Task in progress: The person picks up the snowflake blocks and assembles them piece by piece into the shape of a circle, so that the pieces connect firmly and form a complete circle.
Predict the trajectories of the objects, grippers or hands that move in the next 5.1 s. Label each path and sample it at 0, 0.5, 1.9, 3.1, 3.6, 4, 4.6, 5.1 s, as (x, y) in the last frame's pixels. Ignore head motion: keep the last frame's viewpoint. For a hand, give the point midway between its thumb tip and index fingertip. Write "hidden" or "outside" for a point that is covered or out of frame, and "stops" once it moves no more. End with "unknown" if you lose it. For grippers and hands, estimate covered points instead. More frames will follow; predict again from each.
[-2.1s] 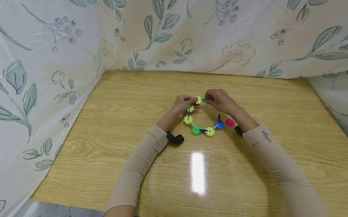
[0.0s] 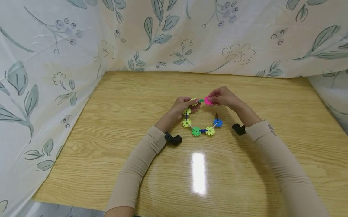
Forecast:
pink snowflake block: (208, 101) (207, 101) (200, 102) (200, 105) (199, 104) stops
left hand: (200, 101) (201, 101) (199, 102) (199, 105) (198, 105) (190, 107) (194, 127) (199, 126)
right hand: (210, 99) (209, 99) (208, 104) (207, 106) (214, 105) (211, 133) (207, 133) (207, 129)

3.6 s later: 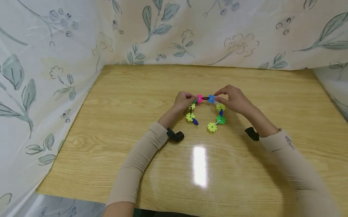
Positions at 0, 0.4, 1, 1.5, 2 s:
left hand: (198, 99) (191, 101) (194, 122) (200, 120) unknown
right hand: (215, 98) (212, 128) (208, 128) (208, 123) unknown

